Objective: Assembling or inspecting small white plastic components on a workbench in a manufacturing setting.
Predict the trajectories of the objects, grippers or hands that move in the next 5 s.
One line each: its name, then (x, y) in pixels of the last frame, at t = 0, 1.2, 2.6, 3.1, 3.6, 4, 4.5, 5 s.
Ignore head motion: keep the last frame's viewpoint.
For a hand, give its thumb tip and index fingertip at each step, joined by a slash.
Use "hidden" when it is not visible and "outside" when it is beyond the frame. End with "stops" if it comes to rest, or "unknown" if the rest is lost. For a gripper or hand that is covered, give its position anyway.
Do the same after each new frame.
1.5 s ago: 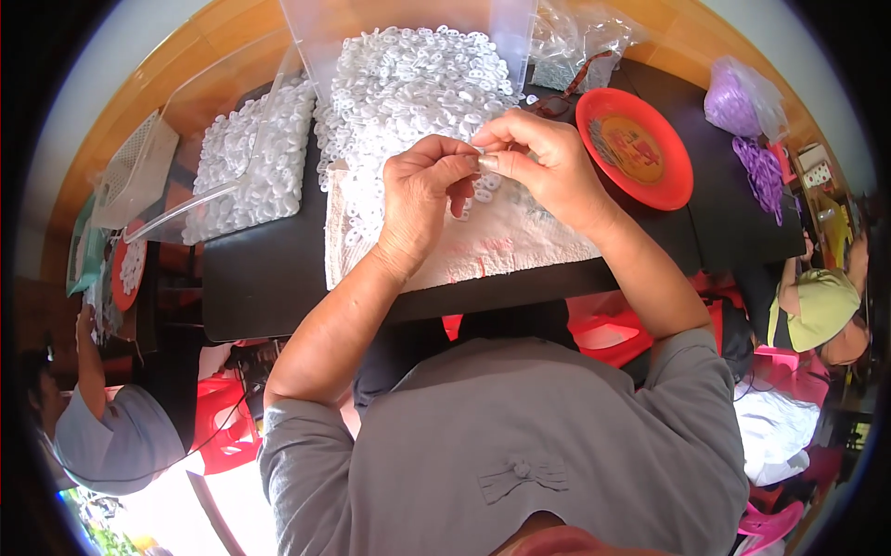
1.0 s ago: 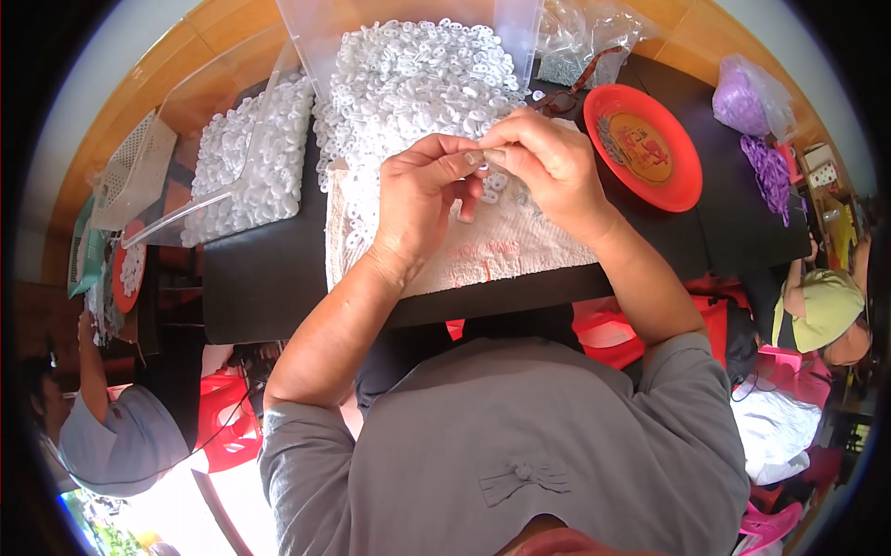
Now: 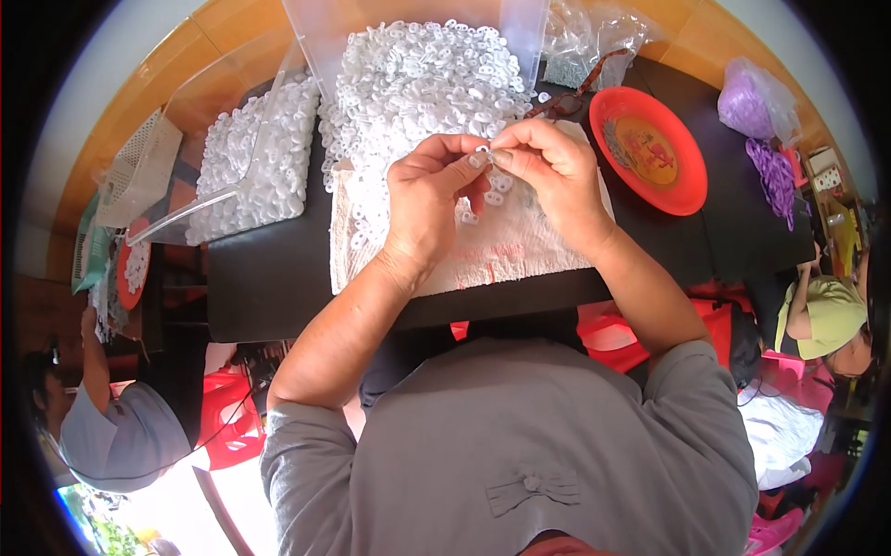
left hand: (478, 154)/(480, 149) (478, 153)/(479, 151) (479, 154)/(481, 154) (480, 154)/(483, 155) (475, 153)/(476, 153) (480, 161)/(480, 162) (477, 157)/(477, 158) (444, 138)/(444, 137)
right hand: (503, 157)/(499, 150) (506, 148)/(504, 145) (505, 154)/(510, 153) (500, 156)/(500, 156) (500, 154)/(503, 156) (500, 158)/(507, 159) (493, 158)/(497, 159) (512, 182)/(512, 177)

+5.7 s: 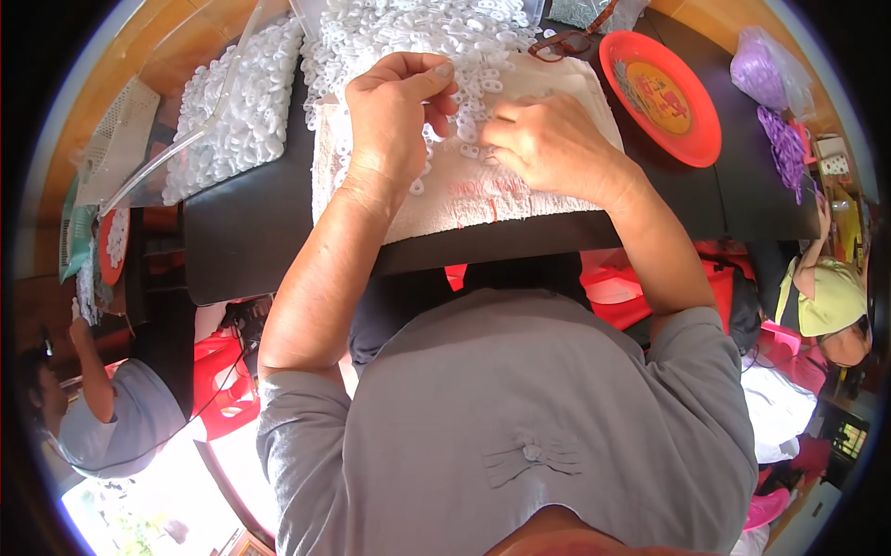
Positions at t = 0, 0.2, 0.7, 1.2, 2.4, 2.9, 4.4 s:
small white plastic piece: hidden hidden hidden (507, 100) (509, 82) (502, 82) (507, 113)
left hand: (445, 65)/(447, 69) (448, 70)/(447, 70) (442, 69)/(447, 70) (463, 75)/(464, 75) (485, 89)/(484, 87) (496, 90)/(491, 85) (526, 131)/(506, 116)
right hand: (505, 150)/(504, 144) (510, 149)/(510, 144) (504, 157)/(514, 148) (512, 108)/(513, 104) (521, 80)/(511, 74) (518, 79)/(507, 77) (517, 100)/(521, 125)

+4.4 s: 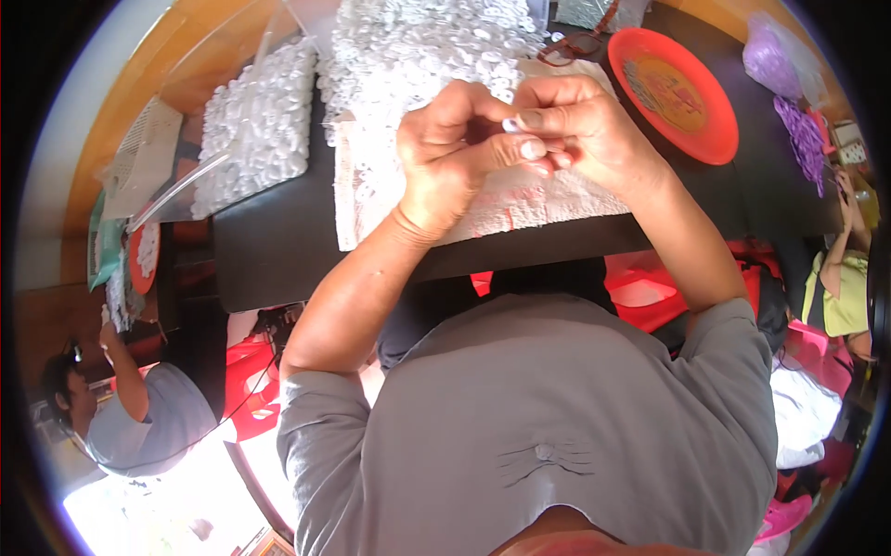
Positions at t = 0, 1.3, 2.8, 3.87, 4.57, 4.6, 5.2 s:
small white plastic piece: (511, 124) (501, 115) (508, 100) (511, 84) (509, 112) stops
left hand: (531, 140)/(510, 127) (525, 132)/(497, 114) (495, 109)/(492, 116) (506, 91)/(509, 81) (514, 128)/(499, 103) (513, 128)/(498, 104) (516, 131)/(494, 109)
right hand: (519, 110)/(526, 133) (511, 108)/(511, 125) (522, 94)/(511, 95) (522, 79)/(521, 100) (513, 103)/(514, 115) stops

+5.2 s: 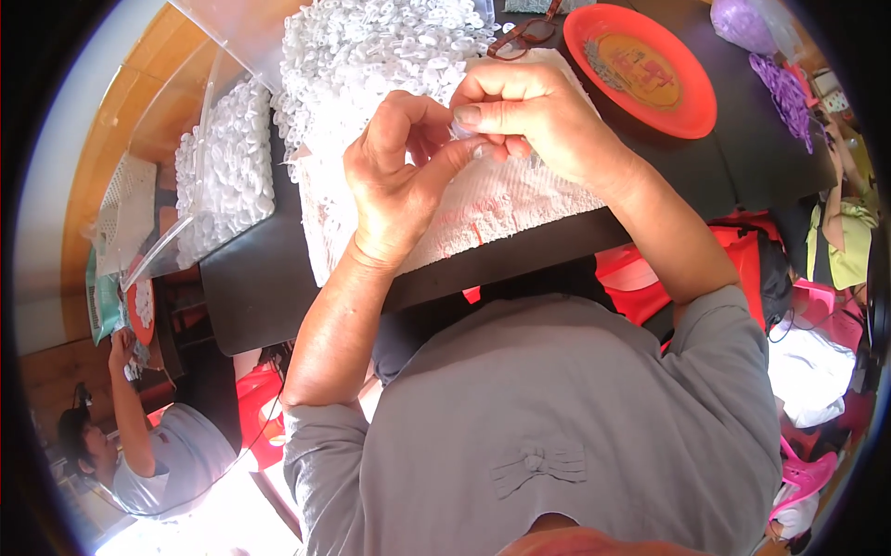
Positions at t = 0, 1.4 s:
left hand: (473, 142)/(444, 123) (484, 154)/(462, 136)
right hand: (465, 113)/(468, 131) (470, 104)/(461, 112)

